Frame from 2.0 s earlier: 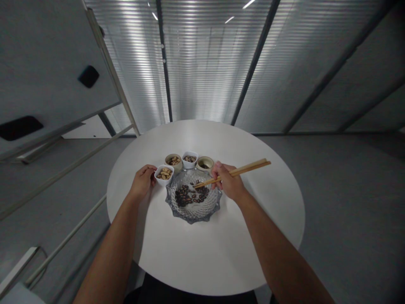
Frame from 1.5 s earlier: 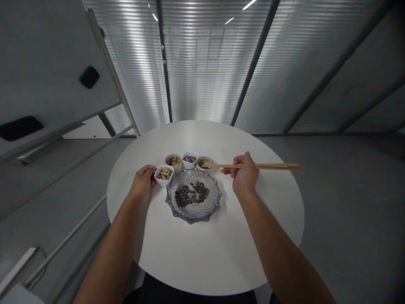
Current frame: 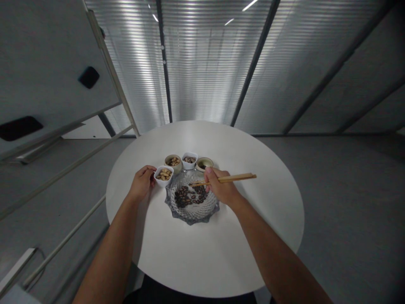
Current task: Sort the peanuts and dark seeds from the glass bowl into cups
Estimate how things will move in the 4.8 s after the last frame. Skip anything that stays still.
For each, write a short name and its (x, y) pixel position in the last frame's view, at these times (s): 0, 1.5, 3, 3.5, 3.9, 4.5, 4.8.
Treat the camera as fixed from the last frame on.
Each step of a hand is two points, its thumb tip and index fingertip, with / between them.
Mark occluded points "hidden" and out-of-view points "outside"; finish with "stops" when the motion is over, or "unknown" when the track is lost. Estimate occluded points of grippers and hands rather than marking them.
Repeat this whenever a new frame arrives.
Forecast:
pair of wooden chopsticks: (223, 180) (222, 184) (228, 181) (224, 182) (224, 181) (241, 187) (244, 183)
right hand: (206, 168)/(206, 183) (201, 175)/(206, 187) (209, 171)/(209, 185) (205, 175)/(208, 188) (206, 170)/(208, 186) (221, 170)/(215, 184) (229, 163)/(220, 175)

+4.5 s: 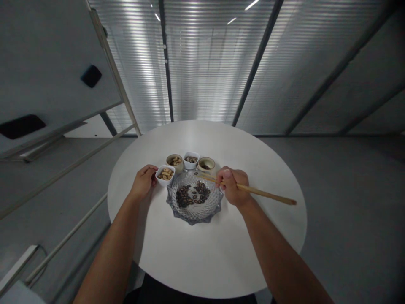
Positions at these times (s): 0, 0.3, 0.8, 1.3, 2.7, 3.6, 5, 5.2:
pair of wooden chopsticks: (246, 188) (248, 184) (240, 181) (228, 183) (230, 175) (248, 173) (217, 182) (218, 181)
right hand: (224, 170)/(218, 185) (233, 164)/(223, 176) (219, 165)/(216, 181) (208, 172)/(210, 186) (227, 156)/(216, 176) (233, 155)/(229, 170) (203, 170)/(203, 184) (204, 168)/(203, 183)

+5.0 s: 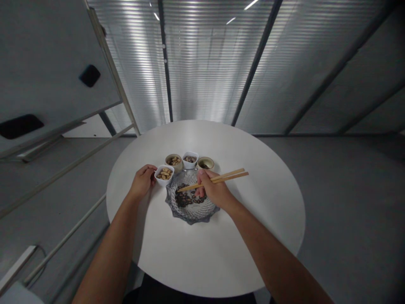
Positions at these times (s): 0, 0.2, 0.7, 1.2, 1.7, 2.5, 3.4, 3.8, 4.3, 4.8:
pair of wooden chopsticks: (213, 181) (214, 180) (221, 177) (251, 166) (235, 171) (217, 182) (213, 184) (213, 183) (223, 173) (248, 168)
right hand: (199, 169)/(199, 183) (200, 167)/(199, 182) (209, 161)/(208, 179) (243, 151)/(236, 160) (226, 154)/(219, 171) (202, 171)/(203, 187) (199, 174)/(199, 188) (201, 171)/(198, 187) (221, 156)/(215, 171) (244, 156)/(237, 162)

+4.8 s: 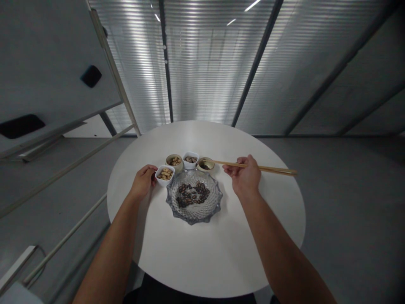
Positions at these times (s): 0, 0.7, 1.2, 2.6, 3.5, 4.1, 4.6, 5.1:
pair of wooden chopsticks: (252, 167) (236, 169) (223, 178) (221, 179) (266, 166) (267, 168) (231, 178) (224, 180)
right hand: (247, 155)/(241, 162) (224, 159)/(224, 169) (205, 169)/(208, 182) (204, 169)/(207, 183) (258, 144)/(242, 163) (251, 146)/(243, 162) (210, 168)/(214, 180) (206, 169)/(208, 183)

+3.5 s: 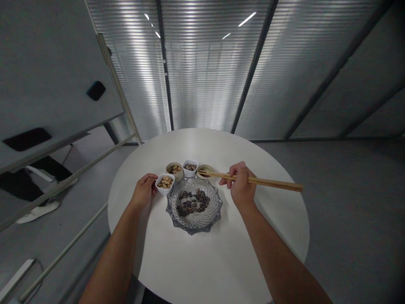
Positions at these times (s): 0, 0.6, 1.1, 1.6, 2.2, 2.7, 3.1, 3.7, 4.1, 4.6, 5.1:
pair of wooden chopsticks: (251, 180) (252, 181) (221, 190) (215, 192) (219, 191) (217, 190) (229, 182) (248, 178) (225, 186) (217, 192) (216, 193)
right hand: (242, 160)/(231, 176) (237, 161)/(232, 175) (202, 181)/(206, 192) (198, 182)/(201, 195) (200, 182)/(204, 194) (202, 179)/(202, 193) (218, 166)/(213, 182) (236, 161)/(229, 173) (208, 174)/(208, 189) (200, 181)/(201, 195) (196, 183)/(201, 195)

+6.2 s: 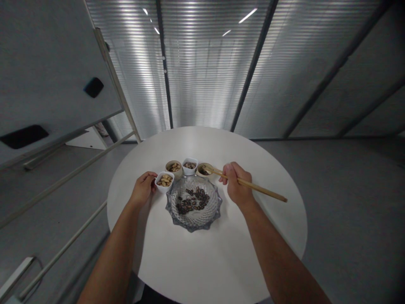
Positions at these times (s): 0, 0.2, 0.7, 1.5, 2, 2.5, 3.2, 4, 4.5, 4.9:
pair of wooden chopsticks: (245, 183) (247, 183) (216, 191) (219, 189) (215, 194) (214, 192) (246, 181) (224, 186) (219, 189) (219, 192)
right hand: (228, 165)/(223, 177) (228, 164)/(225, 177) (198, 181)/(200, 195) (200, 181)/(203, 193) (194, 188)/(200, 198) (197, 182)/(199, 196) (231, 163)/(224, 175) (207, 174)/(208, 188) (199, 179)/(204, 191) (200, 180)/(204, 193)

